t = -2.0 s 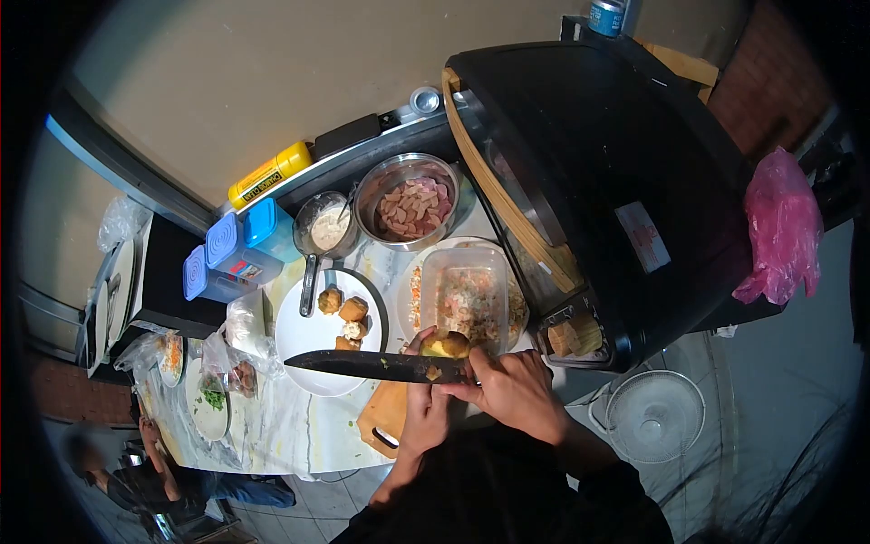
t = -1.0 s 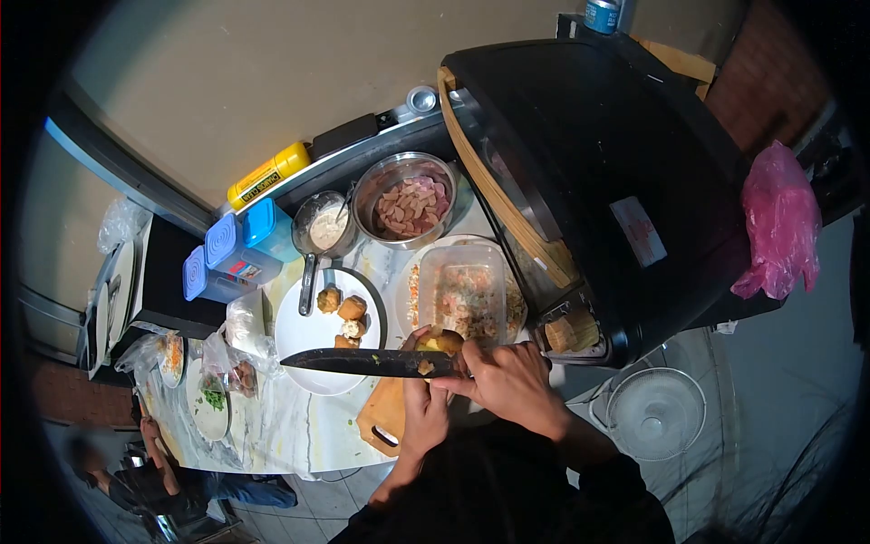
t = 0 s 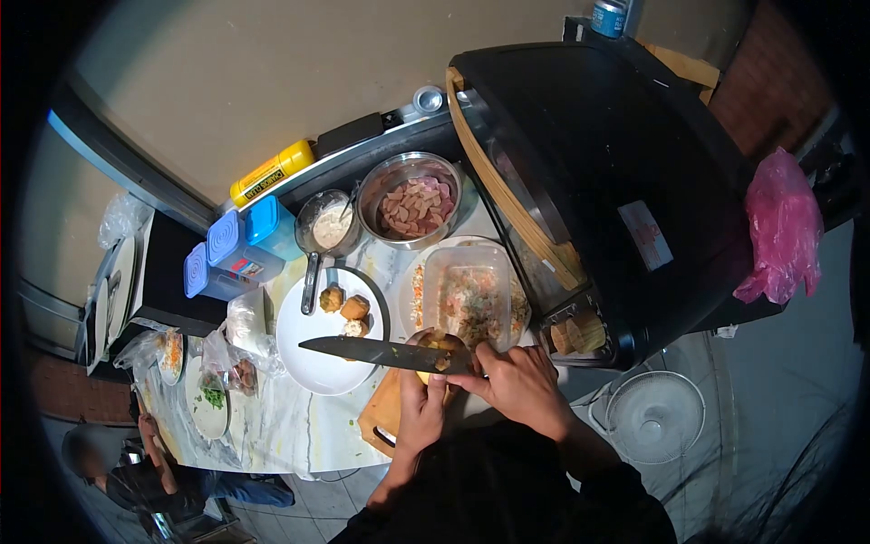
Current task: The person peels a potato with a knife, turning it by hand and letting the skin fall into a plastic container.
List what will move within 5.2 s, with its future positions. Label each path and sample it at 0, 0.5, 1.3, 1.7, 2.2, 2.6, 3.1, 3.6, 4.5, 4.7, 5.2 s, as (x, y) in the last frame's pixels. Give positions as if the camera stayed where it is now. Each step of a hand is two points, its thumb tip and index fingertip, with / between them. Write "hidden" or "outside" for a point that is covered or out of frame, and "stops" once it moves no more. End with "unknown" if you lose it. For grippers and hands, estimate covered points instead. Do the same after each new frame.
large black kitchen knife: (401, 355) (407, 359) (404, 370) (402, 367) (400, 376) (399, 373) (406, 359) (400, 372) (407, 361) (401, 374) (398, 372)
left hand: (438, 368)/(422, 336) (442, 370)/(433, 341) (454, 376)/(444, 342) (458, 379)/(442, 343) (454, 379)/(443, 342) (457, 381)/(439, 341) (464, 382)/(445, 346) (455, 378)/(437, 340) (454, 380)/(434, 342) (455, 379)/(436, 343) (461, 381)/(436, 341)

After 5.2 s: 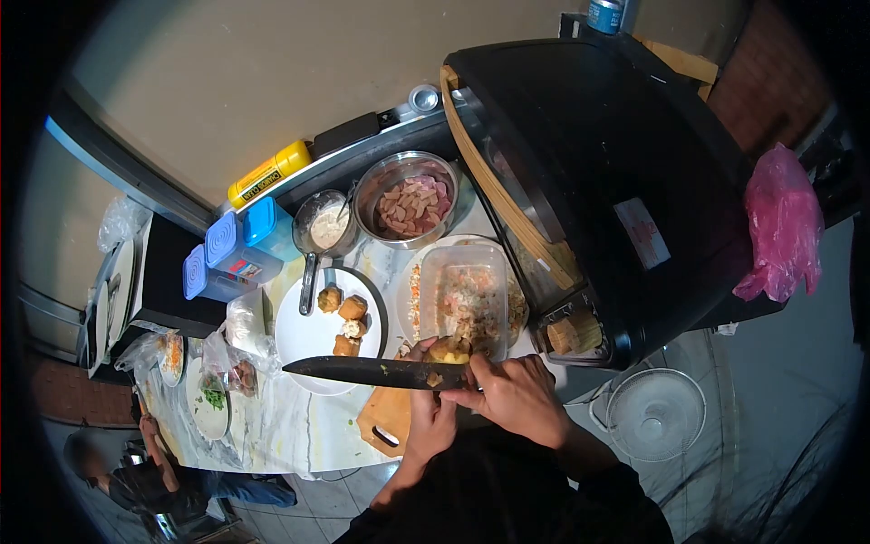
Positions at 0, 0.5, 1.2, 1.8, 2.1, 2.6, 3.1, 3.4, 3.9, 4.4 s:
left hand: (457, 381)/(432, 341) (454, 380)/(429, 344) (445, 381)/(418, 343) (450, 380)/(423, 344) (445, 380)/(421, 345) (440, 379)/(418, 348) (439, 377)/(415, 348) (437, 380)/(417, 348) (434, 377)/(419, 348) (432, 374)/(419, 345)

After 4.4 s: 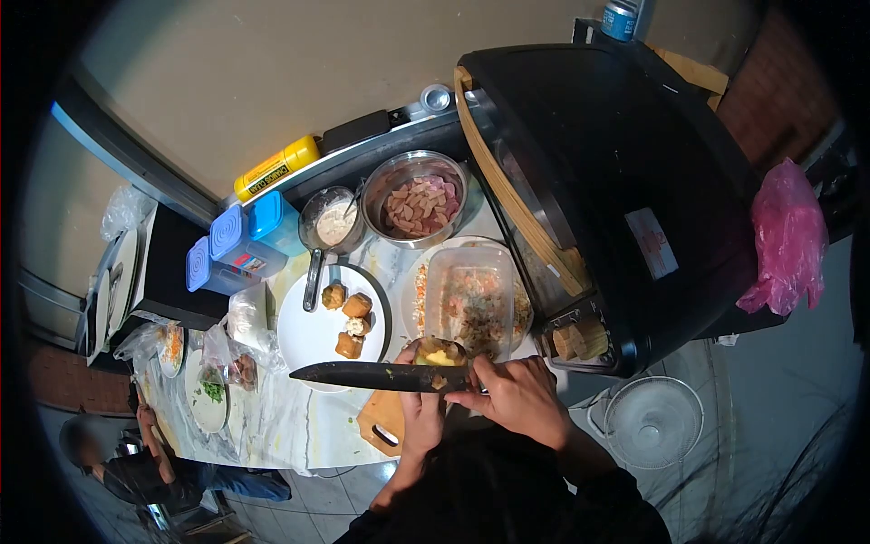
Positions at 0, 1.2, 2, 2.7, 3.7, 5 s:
large black kitchen knife: (398, 377) (392, 373) (391, 376) (397, 377) (401, 397) (394, 387)
left hand: (437, 376)/(424, 345) (448, 378)/(420, 340) (440, 386)/(426, 351) (435, 388)/(413, 347) (430, 376)/(420, 351) (450, 389)/(430, 352)

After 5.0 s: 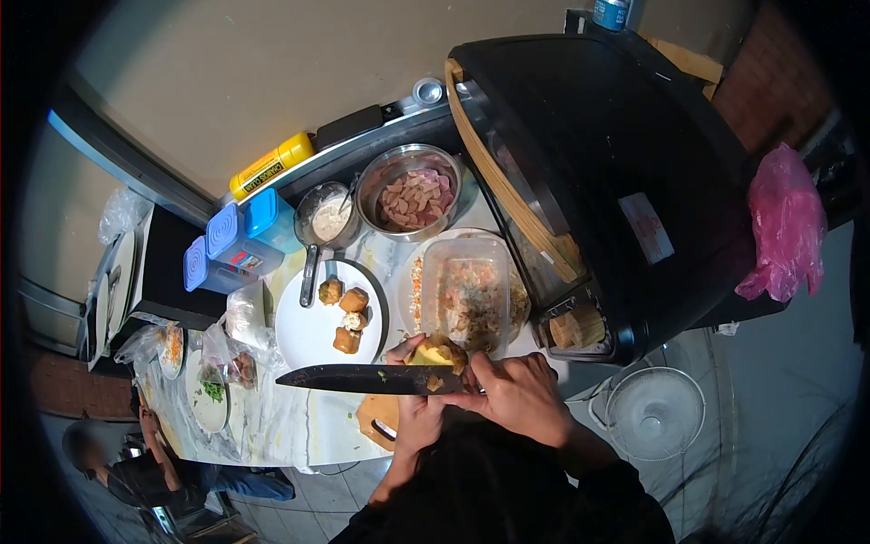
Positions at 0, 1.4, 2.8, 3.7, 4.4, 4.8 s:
left hand: (447, 380)/(426, 343) (435, 380)/(411, 349) (435, 380)/(405, 347) (447, 388)/(426, 349) (443, 384)/(427, 350) (442, 384)/(434, 354)

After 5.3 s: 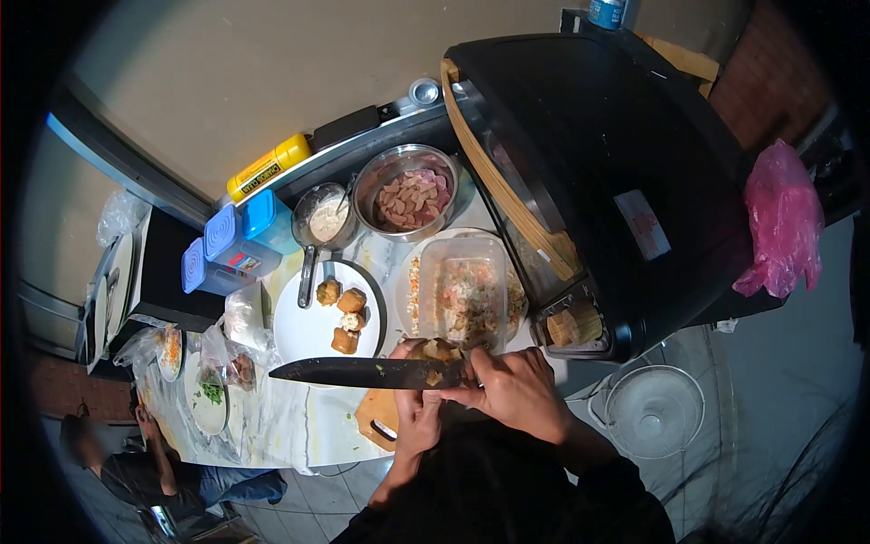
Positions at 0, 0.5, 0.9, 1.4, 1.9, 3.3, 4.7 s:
large black kitchen knife: (387, 373) (389, 385) (391, 400) (389, 391) (397, 388) (383, 391) (389, 386)
partly peeled potato: (435, 355) (440, 358) (438, 368) (450, 393) (436, 358) stops
left hand: (432, 387)/(423, 347) (442, 386)/(437, 353) (439, 393)/(424, 353) (446, 401)/(439, 367) (436, 376)/(419, 340) (442, 390)/(441, 365) (423, 379)/(425, 351)

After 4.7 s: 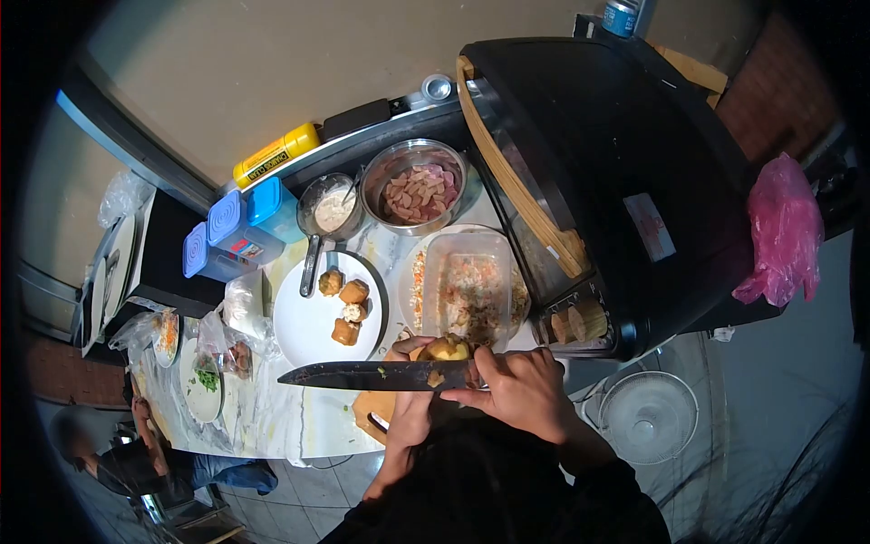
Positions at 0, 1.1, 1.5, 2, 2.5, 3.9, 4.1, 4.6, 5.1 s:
large black kitchen knife: (393, 377) (384, 382) (382, 382) (389, 389) (391, 372) (380, 389) stops
partly peeled potato: (443, 352) (443, 354) (442, 355) (439, 359) (441, 376) (434, 355) stops
left hand: (426, 372)/(429, 344) (438, 379)/(438, 348) (437, 380)/(434, 346) (435, 379)/(432, 347) (450, 390)/(448, 356) (426, 369)/(434, 342) (429, 367)/(433, 343) (434, 367)/(436, 343) (445, 370)/(441, 345)

